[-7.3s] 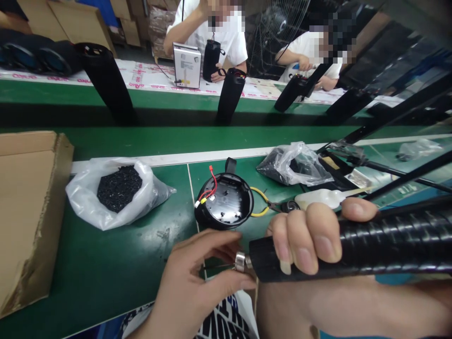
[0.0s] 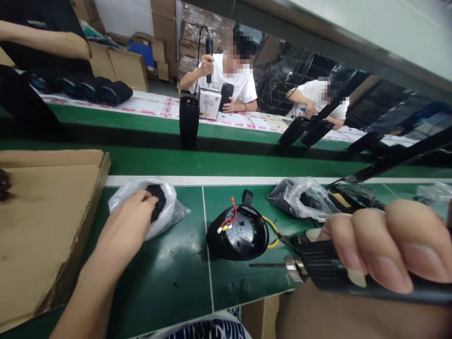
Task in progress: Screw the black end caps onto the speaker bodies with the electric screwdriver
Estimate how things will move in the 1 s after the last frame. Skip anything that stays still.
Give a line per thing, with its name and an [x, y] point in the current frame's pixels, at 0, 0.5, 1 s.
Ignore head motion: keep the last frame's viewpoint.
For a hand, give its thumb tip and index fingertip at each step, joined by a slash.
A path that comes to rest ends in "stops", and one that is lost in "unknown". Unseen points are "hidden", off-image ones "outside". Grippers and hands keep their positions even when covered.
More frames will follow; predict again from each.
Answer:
left hand: [150, 206]/[157, 204] [146, 204]/[154, 194] [185, 243]/[188, 244]

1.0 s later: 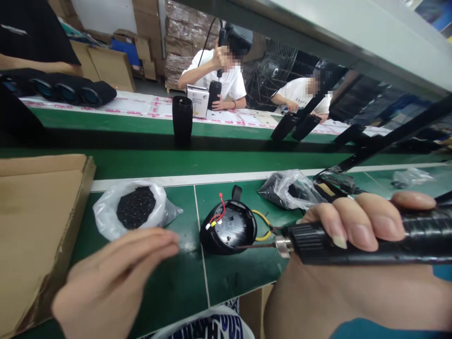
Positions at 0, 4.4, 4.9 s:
black cylindrical speaker body: [182, 121] [182, 121] [197, 166]
left hand: [173, 242]/[175, 241] [239, 100]/[235, 95] [241, 166]/[243, 148]

